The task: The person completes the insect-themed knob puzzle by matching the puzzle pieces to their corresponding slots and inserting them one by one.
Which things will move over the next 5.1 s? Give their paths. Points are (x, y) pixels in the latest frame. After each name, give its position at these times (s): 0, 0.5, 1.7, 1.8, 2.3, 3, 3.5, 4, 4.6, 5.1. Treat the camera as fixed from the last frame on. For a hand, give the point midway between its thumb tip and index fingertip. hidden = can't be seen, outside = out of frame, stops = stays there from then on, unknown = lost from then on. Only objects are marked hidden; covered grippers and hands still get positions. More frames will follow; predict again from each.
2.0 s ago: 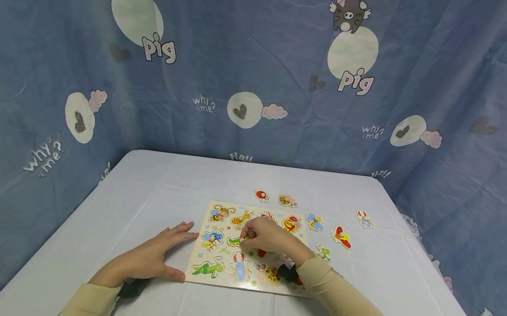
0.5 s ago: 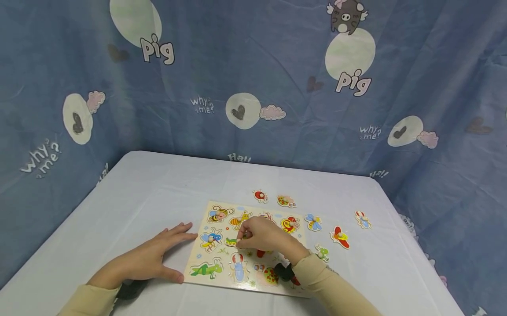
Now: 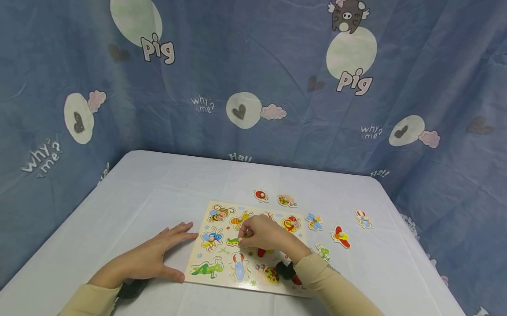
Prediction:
right hand: (234, 242) (234, 240) (289, 227) (293, 228) (310, 225) (323, 226) (328, 229) (329, 232) stops

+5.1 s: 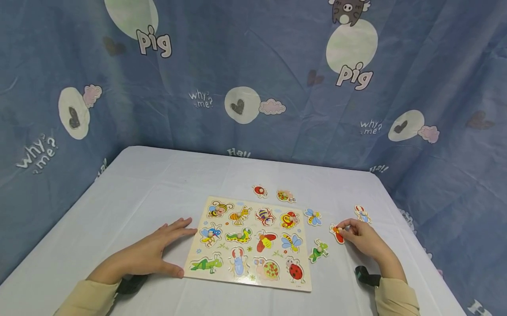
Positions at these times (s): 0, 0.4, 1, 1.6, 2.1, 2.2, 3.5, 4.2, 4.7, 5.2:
red-winged firefly puzzle piece: (338, 233) (337, 231) (337, 229) (323, 227) (310, 227) (308, 228) (286, 231) (277, 233) (272, 236) (264, 240)
right hand: (329, 229) (329, 230) (328, 228) (315, 226) (303, 227) (301, 227) (280, 230) (271, 231) (265, 234) (257, 236)

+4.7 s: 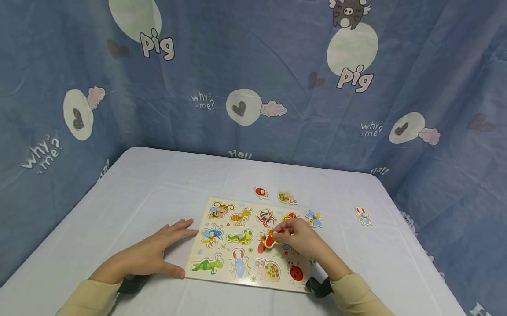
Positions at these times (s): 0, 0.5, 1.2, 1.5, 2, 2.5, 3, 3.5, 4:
right hand: (265, 235) (258, 238) (258, 240) (259, 240) (259, 238) (268, 222) (294, 203) (314, 201) (310, 212)

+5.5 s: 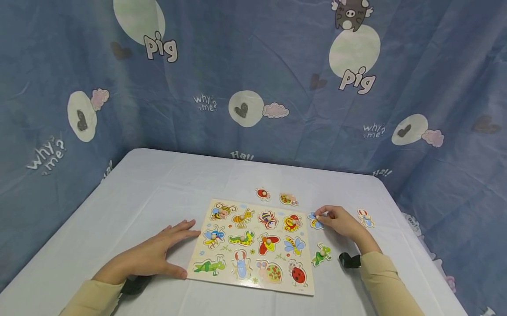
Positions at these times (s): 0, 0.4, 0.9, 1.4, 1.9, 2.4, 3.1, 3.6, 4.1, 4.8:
blue-winged dragonfly puzzle piece: (316, 220) (317, 220) (320, 220) (321, 220) (321, 219) (321, 220) (320, 220) (316, 222) (308, 228) (297, 241)
right hand: (308, 217) (310, 216) (314, 217) (315, 217) (315, 219) (315, 219) (315, 220) (311, 222) (303, 229) (293, 240)

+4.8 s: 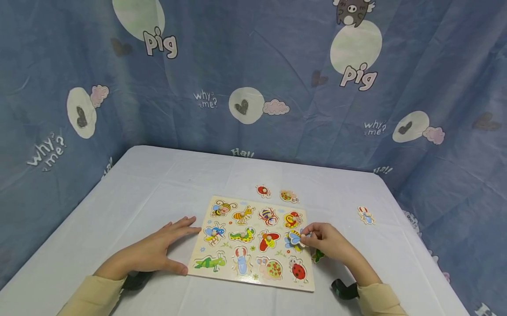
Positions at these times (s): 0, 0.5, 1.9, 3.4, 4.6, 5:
right hand: (293, 237) (290, 239) (288, 242) (311, 247) (316, 248) (317, 247)

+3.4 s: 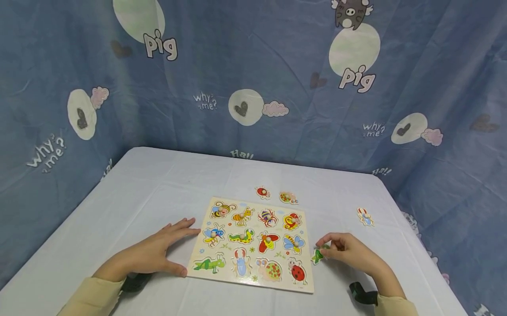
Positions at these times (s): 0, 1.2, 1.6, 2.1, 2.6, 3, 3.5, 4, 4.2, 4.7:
green grasshopper puzzle piece: (320, 254) (323, 250) (323, 249) (323, 249) (323, 245) (320, 242) (312, 239) (298, 233) (292, 232) (274, 233)
right hand: (311, 249) (315, 249) (316, 249) (316, 248) (317, 245) (314, 243) (306, 239) (292, 233) (286, 232) (270, 233)

